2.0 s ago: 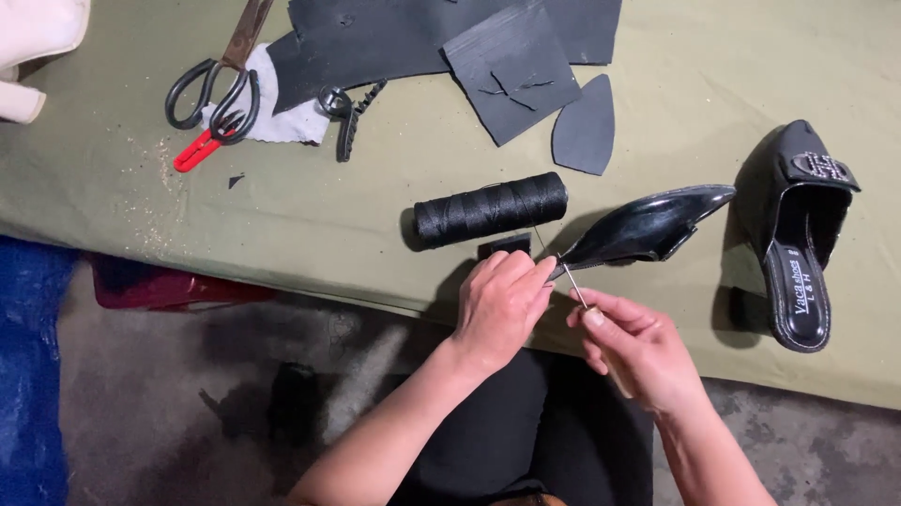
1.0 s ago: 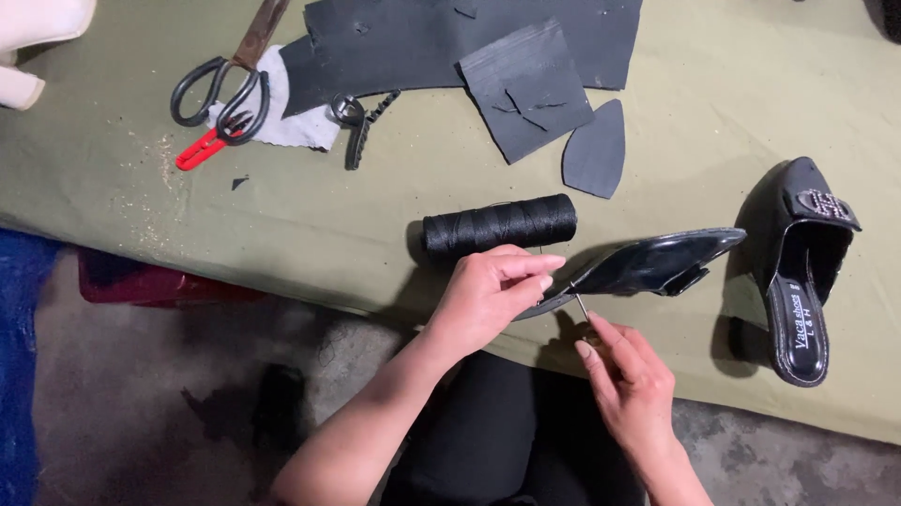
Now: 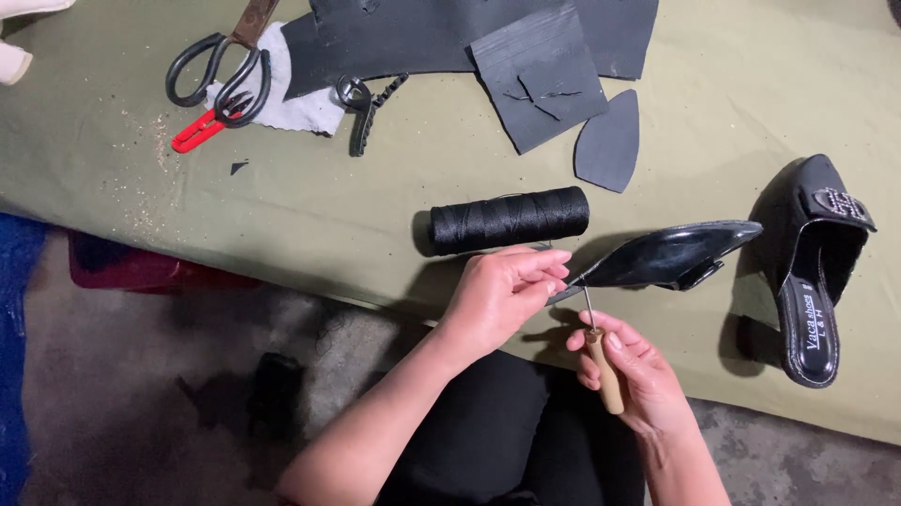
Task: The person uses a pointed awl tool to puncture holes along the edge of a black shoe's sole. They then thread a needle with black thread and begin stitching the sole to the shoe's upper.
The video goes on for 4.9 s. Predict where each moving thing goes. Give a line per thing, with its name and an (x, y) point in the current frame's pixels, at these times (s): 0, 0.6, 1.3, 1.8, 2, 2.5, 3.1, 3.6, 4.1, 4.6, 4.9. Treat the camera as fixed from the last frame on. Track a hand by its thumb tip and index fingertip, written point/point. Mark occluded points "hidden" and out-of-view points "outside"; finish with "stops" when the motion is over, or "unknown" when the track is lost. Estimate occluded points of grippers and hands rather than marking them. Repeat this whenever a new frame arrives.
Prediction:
black pointed mule shoe: (648, 259) (644, 258) (655, 259) (668, 251) (673, 254) (697, 258) (697, 255) (697, 253) stops
wooden-handled awl: (597, 344) (594, 344) (594, 344) (616, 338) (627, 340) (630, 344) (618, 340) (615, 339) (608, 337) stops
left hand: (548, 283)/(569, 257) (556, 285)/(568, 259) (554, 278)/(569, 266) (579, 260)/(588, 257) (601, 256)/(609, 253) (631, 267)/(632, 268) (618, 270)/(623, 268) (619, 271)/(620, 271) (610, 270)/(614, 268) (606, 270)/(608, 272) (600, 272)/(604, 270)
right hand: (608, 338)/(582, 317) (606, 336)/(580, 319) (607, 339)/(579, 318) (631, 333)/(603, 308) (644, 334)/(615, 309) (646, 339)/(620, 316) (634, 337)/(607, 314) (631, 337)/(602, 313) (624, 336)/(597, 312) stops

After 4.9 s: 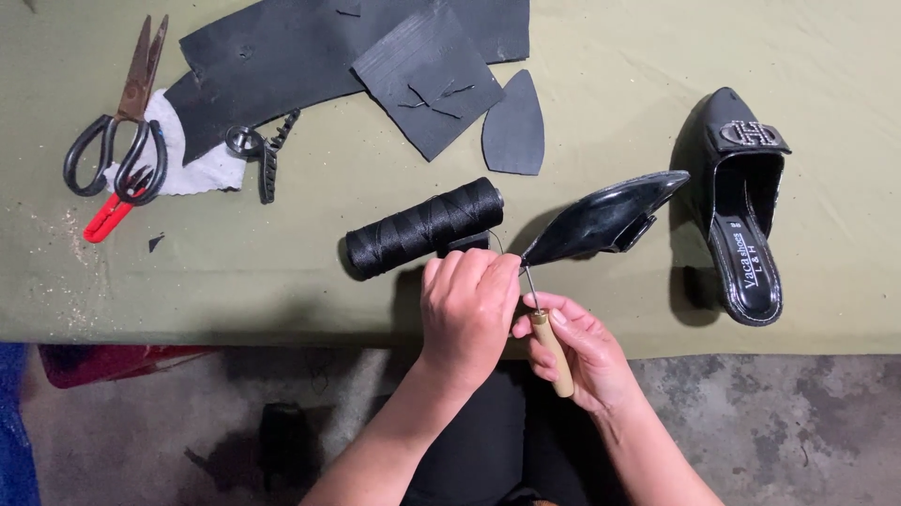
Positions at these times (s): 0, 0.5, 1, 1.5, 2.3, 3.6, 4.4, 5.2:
left hand: (509, 266)/(512, 263) (499, 278)/(511, 268) (505, 270)/(511, 261) (506, 283)/(505, 259) (492, 269)/(504, 255) (496, 270)/(504, 261) (487, 279)/(499, 263) (488, 261)/(494, 260)
right hand: (555, 317)/(525, 299) (554, 317)/(526, 299) (551, 316)/(525, 297) (541, 326)/(538, 299) (542, 323)/(542, 293) (544, 319)/(545, 290) (540, 320)/(544, 289) (540, 322)/(535, 290)

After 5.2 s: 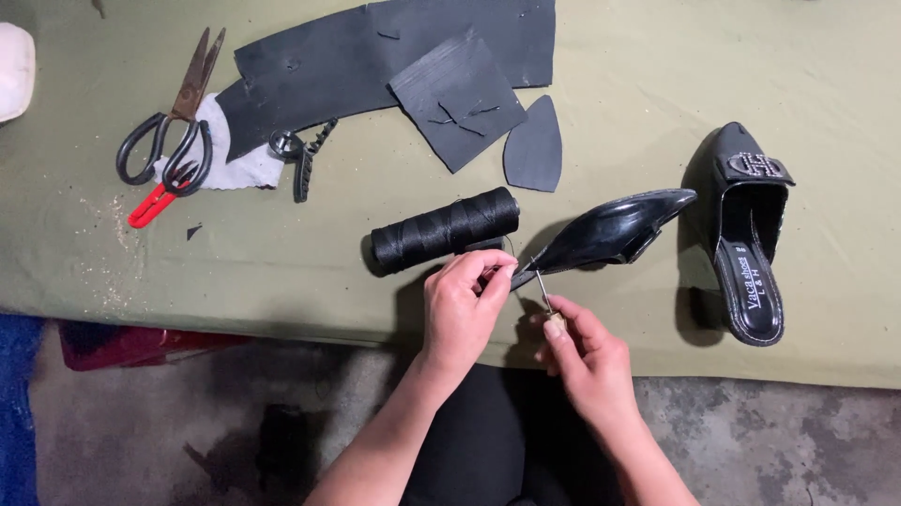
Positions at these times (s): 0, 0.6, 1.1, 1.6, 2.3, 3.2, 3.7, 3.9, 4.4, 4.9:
left hand: (506, 265)/(512, 265) (511, 271)/(517, 268) (513, 265)/(519, 263) (514, 263)/(519, 263) (514, 267)/(516, 270) (517, 255)/(524, 257) stops

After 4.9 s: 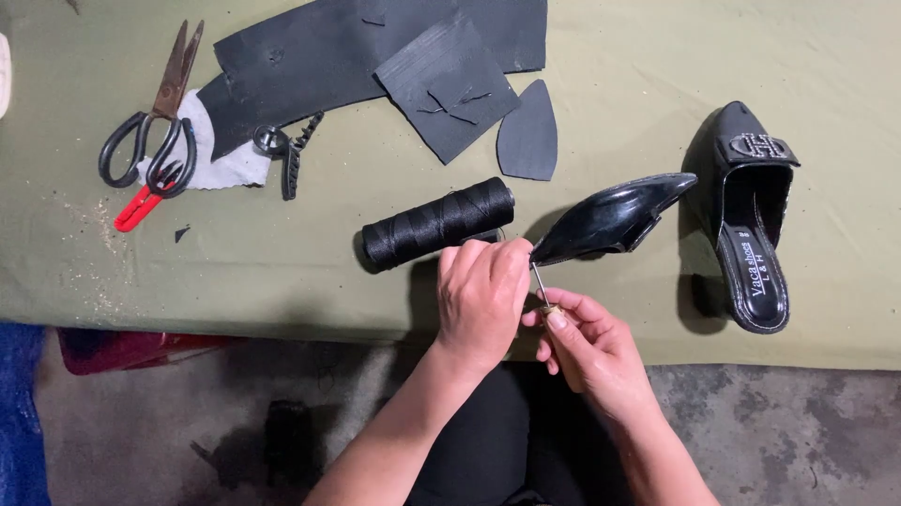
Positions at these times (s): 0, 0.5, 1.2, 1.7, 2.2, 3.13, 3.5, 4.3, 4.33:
wooden-handled awl: (552, 316) (551, 317) (550, 317) (550, 315) (543, 303) (541, 298) (539, 298) (549, 305) (548, 305)
spool of black thread: (438, 224) (438, 224) (438, 224) (438, 224) (426, 207) stops
left hand: (513, 245)/(524, 254) (518, 249)/(527, 240) (518, 257)/(523, 235) (519, 258)/(524, 241) (514, 255)/(520, 231) (511, 243)/(516, 234) (512, 244)/(513, 241) (518, 255)/(517, 251) (518, 255)/(517, 252)
right hand: (552, 317)/(536, 295) (553, 317)/(536, 296) (553, 317)/(536, 297) (551, 314)/(535, 292) (543, 298)/(527, 275) (543, 295)/(527, 276) (542, 294)/(527, 274) (546, 307)/(534, 283) (547, 308)/(534, 283)

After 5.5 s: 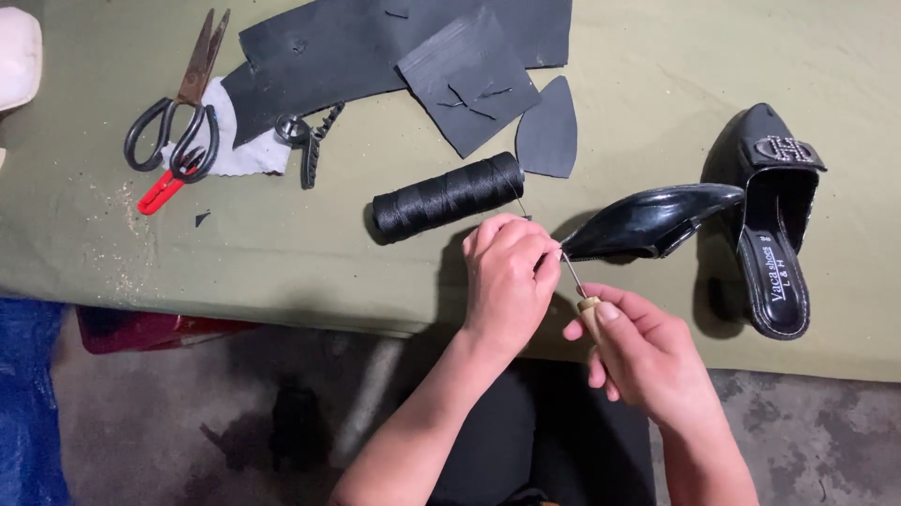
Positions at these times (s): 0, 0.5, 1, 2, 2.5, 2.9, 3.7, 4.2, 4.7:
black pointed mule shoe: (628, 228) (632, 232) (638, 240) (641, 245) (644, 245) (643, 244) (644, 249) (611, 213) (621, 208)
wooden-handled awl: (591, 311) (592, 312) (599, 316) (589, 327) (593, 326) (599, 324) (598, 326) (652, 381) (613, 358)
left hand: (553, 247)/(551, 259) (556, 249)/(557, 258) (559, 253)/(562, 262) (560, 253)/(564, 262) (562, 262)/(562, 253) (562, 260)/(565, 253) (562, 264)/(566, 255) (548, 237)/(549, 231) (542, 230)/(541, 220)
right hand: (599, 308)/(577, 294) (589, 325)/(586, 299) (615, 316)/(585, 305) (598, 328)/(584, 312) (597, 329)/(585, 304) (608, 322)/(584, 309) (607, 329)/(589, 310) (651, 379)/(633, 356) (623, 372)/(607, 332)

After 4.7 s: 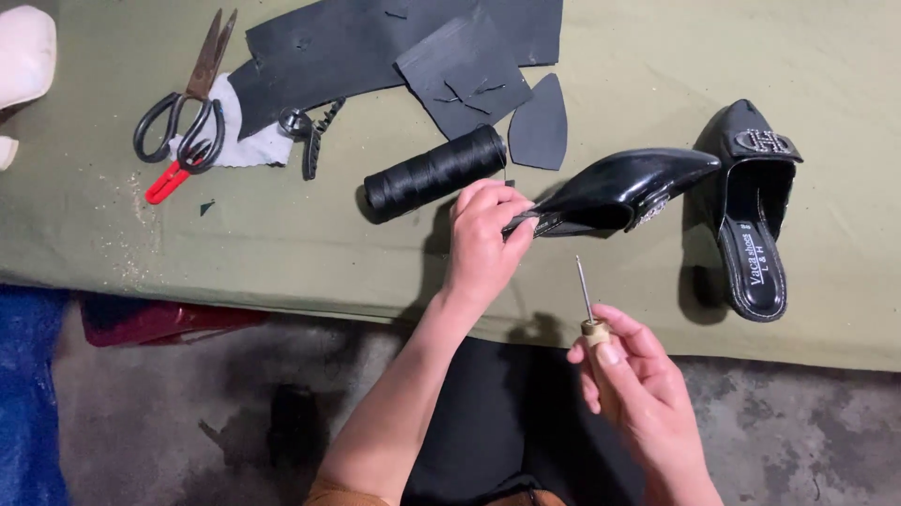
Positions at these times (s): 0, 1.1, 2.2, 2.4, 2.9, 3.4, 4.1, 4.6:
wooden-handled awl: (597, 336) (582, 322) (576, 316) (573, 315) (567, 301) (581, 299) stops
left hand: (532, 216)/(530, 206) (532, 223)/(533, 212) (515, 228)/(516, 222) (515, 224)/(519, 224) (522, 217)/(527, 219) (535, 205)/(543, 203) (546, 217)/(554, 216) (546, 230)/(555, 225)
right hand: (606, 348)/(592, 312) (573, 337)/(584, 306) (570, 330)/(576, 301) (569, 329)/(573, 301) (571, 307)/(559, 288) (592, 302)/(565, 284) (601, 303)/(572, 285) (597, 310)/(571, 285)

